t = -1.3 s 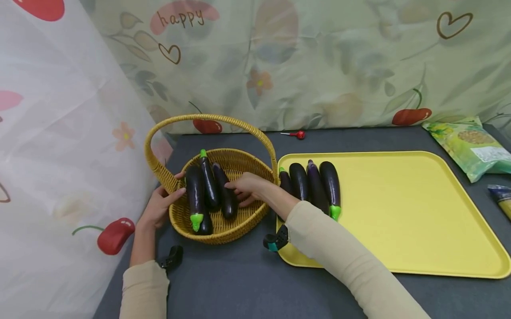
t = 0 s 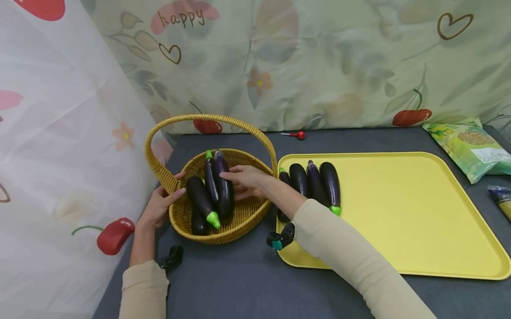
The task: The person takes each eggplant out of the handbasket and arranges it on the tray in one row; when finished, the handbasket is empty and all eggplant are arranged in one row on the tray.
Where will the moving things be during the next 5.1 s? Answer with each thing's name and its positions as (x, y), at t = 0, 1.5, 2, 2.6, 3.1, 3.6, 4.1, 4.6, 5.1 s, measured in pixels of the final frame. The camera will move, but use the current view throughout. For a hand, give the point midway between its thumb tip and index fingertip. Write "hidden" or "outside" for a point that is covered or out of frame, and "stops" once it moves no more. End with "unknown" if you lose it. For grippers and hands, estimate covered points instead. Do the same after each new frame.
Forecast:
eggplant with purple stem: (224, 185) (268, 215) (306, 224) (347, 196) (355, 189) (348, 192) stops
right hand: (226, 172) (264, 195) (299, 203) (339, 183) (348, 176) (343, 179) (343, 180) (343, 179) (345, 175)

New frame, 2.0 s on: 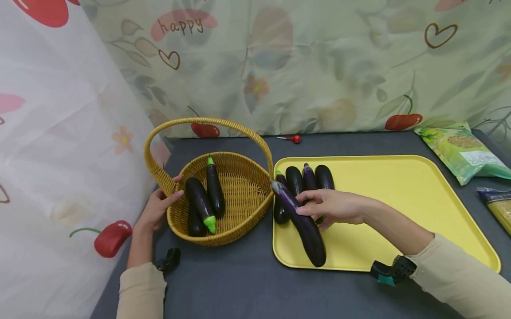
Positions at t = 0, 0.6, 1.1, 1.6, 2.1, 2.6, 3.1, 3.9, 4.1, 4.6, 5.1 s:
eggplant with purple stem: (301, 223) (341, 196) (349, 189) (343, 192) stops
right hand: (295, 204) (334, 184) (343, 178) (338, 181) (338, 182) (338, 181) stops

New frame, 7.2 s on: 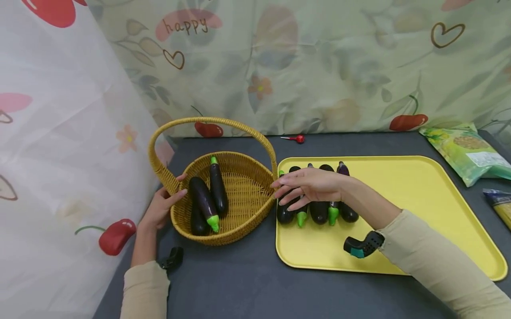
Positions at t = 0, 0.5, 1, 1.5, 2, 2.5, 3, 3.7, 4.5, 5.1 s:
eggplant with large green cap: (204, 202) (204, 202) (204, 202) (198, 203) (195, 203) (203, 198) (219, 191) (253, 202) (319, 215) (362, 189)
right hand: (277, 183) (237, 186) (214, 183) (203, 191) (196, 196) (206, 190) (224, 182) (257, 195) (322, 206) (363, 185)

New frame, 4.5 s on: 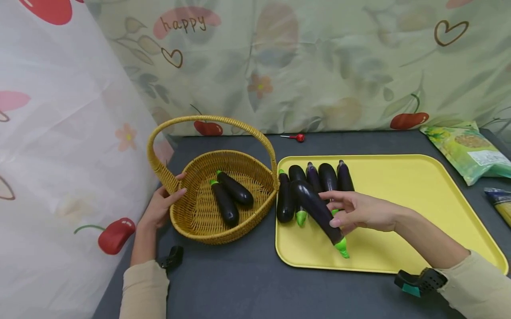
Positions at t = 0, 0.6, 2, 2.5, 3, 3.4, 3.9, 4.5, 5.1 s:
eggplant with large green cap: (319, 214) (363, 188) (365, 191) (367, 191) (362, 191) (363, 192) (363, 192) (367, 190) (367, 190)
right hand: (322, 206) (364, 184) (364, 182) (364, 179) (361, 180) (360, 180) (362, 178) (365, 169) (339, 168)

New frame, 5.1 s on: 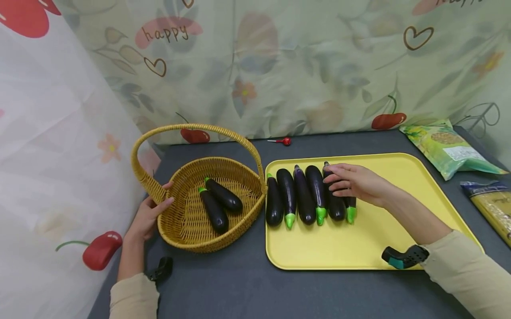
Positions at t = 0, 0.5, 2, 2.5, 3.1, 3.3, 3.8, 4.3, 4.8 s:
eggplant with small green stem: (224, 195) (224, 195) (224, 195) (224, 195) (224, 195) (223, 193) (216, 187) (216, 191) (225, 203)
right hand: (325, 169) (272, 186) (219, 178) (224, 186) (223, 191) (223, 189) (219, 185) (220, 187) (232, 196)

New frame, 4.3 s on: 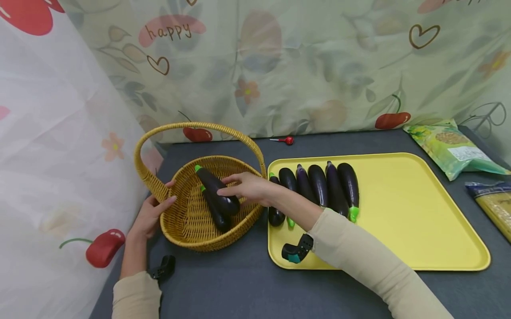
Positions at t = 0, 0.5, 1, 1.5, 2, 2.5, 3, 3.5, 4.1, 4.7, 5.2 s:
eggplant with small green stem: (218, 190) (227, 202) (255, 213) (289, 206) (313, 204) (349, 182) (366, 175) (369, 186) (367, 191) (373, 191) (369, 191)
right hand: (222, 185) (234, 195) (261, 204) (294, 200) (319, 198) (351, 179) (371, 174) (371, 184) (368, 186) stops

